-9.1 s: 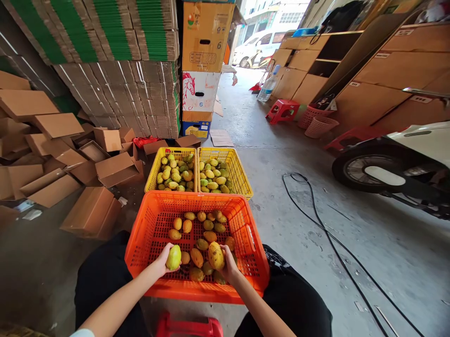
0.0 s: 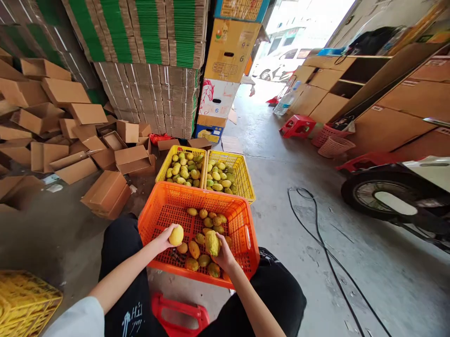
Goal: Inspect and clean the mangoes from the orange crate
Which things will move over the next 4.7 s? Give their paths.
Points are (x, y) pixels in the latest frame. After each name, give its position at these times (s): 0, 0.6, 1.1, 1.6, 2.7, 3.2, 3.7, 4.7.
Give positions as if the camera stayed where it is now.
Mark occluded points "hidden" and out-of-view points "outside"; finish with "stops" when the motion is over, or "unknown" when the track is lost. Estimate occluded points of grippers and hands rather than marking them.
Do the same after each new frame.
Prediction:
wrinkled yellow-green mango: (212, 243) hidden hidden (207, 248) stops

